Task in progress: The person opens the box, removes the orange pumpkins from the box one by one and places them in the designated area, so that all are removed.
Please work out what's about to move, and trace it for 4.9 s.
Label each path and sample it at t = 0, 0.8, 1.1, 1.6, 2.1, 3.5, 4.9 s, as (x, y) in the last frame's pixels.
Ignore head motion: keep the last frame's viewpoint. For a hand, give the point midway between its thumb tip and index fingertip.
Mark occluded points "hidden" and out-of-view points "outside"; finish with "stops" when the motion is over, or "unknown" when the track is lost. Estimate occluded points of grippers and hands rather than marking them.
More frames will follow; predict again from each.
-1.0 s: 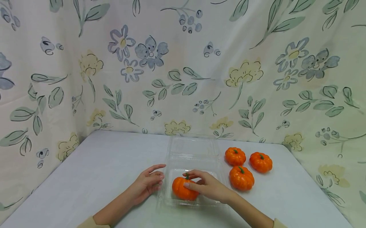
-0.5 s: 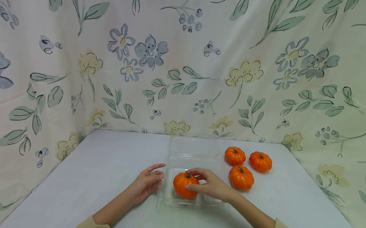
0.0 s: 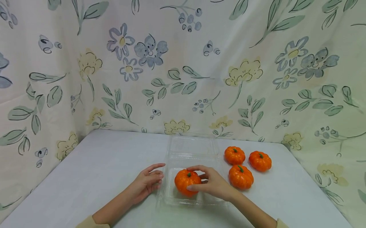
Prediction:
small orange pumpkin: (188, 182) (195, 180) (198, 178) (203, 177) (208, 177) (227, 176) (252, 172)
right hand: (187, 179) (195, 176) (199, 174) (204, 174) (209, 173) (229, 172) (254, 169)

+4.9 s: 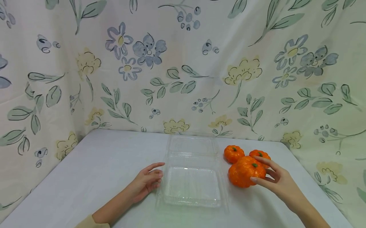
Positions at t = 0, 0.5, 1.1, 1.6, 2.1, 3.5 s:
small orange pumpkin: (251, 171) (256, 168) (264, 167) (267, 169) (268, 173) (268, 180)
right hand: (253, 168) (260, 166) (267, 164) (270, 166) (271, 170) (272, 178)

